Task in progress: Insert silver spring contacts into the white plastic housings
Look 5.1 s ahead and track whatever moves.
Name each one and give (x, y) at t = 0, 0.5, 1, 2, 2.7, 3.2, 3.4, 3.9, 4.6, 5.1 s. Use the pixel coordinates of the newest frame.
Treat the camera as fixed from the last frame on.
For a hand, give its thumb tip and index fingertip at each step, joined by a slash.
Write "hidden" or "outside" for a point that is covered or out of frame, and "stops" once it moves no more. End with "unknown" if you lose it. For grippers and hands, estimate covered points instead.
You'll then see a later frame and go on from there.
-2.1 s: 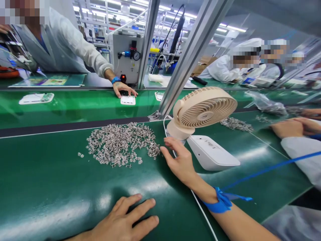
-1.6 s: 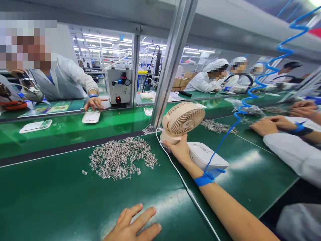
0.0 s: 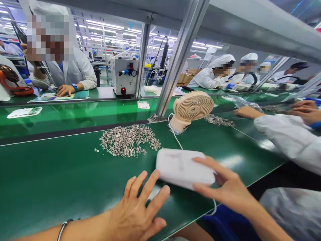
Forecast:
white plastic housing: (185, 169) (157, 187) (152, 181) (156, 179) (156, 179) (153, 182) (154, 182) (165, 179) (157, 185) (147, 184)
left hand: (159, 215)/(165, 186) (157, 209)/(159, 189) (152, 202)/(154, 184) (151, 200)/(156, 182) (153, 201)/(156, 185) (149, 198)/(147, 190) (152, 201)/(145, 187) (141, 193)/(157, 177) (159, 212)/(160, 202) (158, 205)/(156, 193)
right hand: (195, 181)/(194, 160) (164, 147)/(163, 145) (153, 138)/(153, 139) (146, 131)/(144, 134) (152, 128)/(149, 130) (152, 136)/(153, 139) (153, 140)/(151, 142) (164, 135)/(160, 137) (161, 136)/(157, 137) (161, 137)/(158, 138)

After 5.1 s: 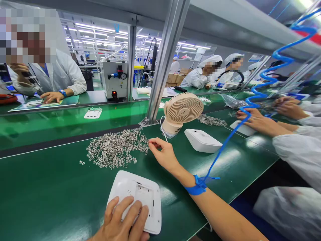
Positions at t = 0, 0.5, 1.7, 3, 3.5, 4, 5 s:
white plastic housing: (134, 202) (131, 193) (129, 192) (127, 191) (125, 191) (92, 210) (8, 199)
white plastic housing: (203, 141) (203, 141) (203, 141) (203, 141) (203, 141) (203, 141) (146, 198)
left hand: (146, 227)/(146, 211) (141, 214)/(142, 196) (144, 214)/(139, 192) (143, 214)/(141, 190) (141, 217)/(140, 192) (118, 210)/(128, 185) (128, 229)/(135, 206)
right hand: (151, 144)/(148, 145) (148, 149)/(146, 152) (137, 171)/(135, 177) (146, 182)/(139, 183) (145, 187)/(138, 185) (157, 161)/(160, 158) (156, 215)/(151, 178)

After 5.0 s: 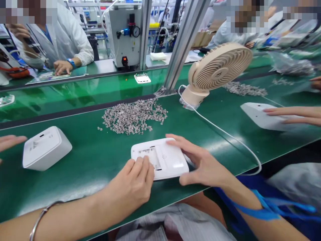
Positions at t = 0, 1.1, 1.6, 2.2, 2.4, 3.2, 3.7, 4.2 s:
white plastic housing: (160, 159) (138, 162) (137, 157) (136, 155) (136, 155) (135, 156) (66, 148) (56, 144)
silver spring contact: hidden (154, 135) (144, 146) (145, 147) (145, 149) hidden hidden hidden
left hand: (146, 178)/(152, 163) (148, 184)/(157, 163) (146, 177)/(152, 157) (147, 174)/(153, 155) (148, 174)/(153, 155) (147, 176)/(154, 157) (92, 139)/(92, 141) (108, 137)/(107, 131)
right hand: (172, 169)/(167, 142) (156, 134)/(157, 138) (148, 145)/(147, 153) (156, 148)/(147, 151) (155, 150)/(147, 152) (147, 143)/(150, 143) (142, 148)/(142, 148) (137, 151)/(137, 150)

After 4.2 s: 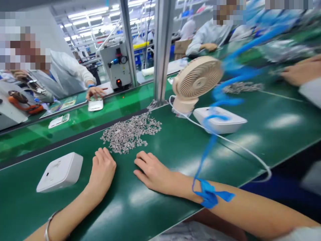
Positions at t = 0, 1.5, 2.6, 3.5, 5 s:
white plastic housing: (220, 120) (220, 120) (185, 158) (170, 155) (162, 152)
left hand: (106, 159)/(106, 152) (171, 176)/(155, 154) (206, 193)/(184, 160) (159, 182)/(166, 161) (167, 152)/(163, 147)
right hand: (135, 170)/(136, 168) (185, 128)/(190, 119) (167, 117)/(166, 119) (163, 116)/(160, 115) (165, 144)/(165, 141)

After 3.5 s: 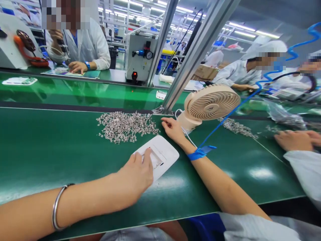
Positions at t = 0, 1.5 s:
white plastic housing: (154, 159) (149, 154)
left hand: (136, 180)/(151, 163) (157, 155)/(154, 149)
right hand: (164, 122)/(161, 120) (158, 146)/(159, 144)

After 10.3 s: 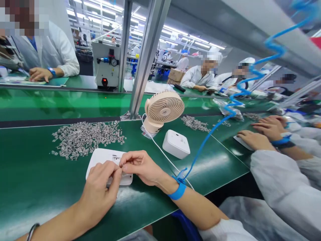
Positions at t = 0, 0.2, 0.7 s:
silver spring contact: (120, 167) (119, 162) (125, 158)
left hand: (118, 168)/(118, 177) (118, 166)/(118, 174) (132, 185)/(127, 171)
right hand: (122, 170)/(121, 165) (121, 166)/(122, 163) (128, 157)/(125, 161)

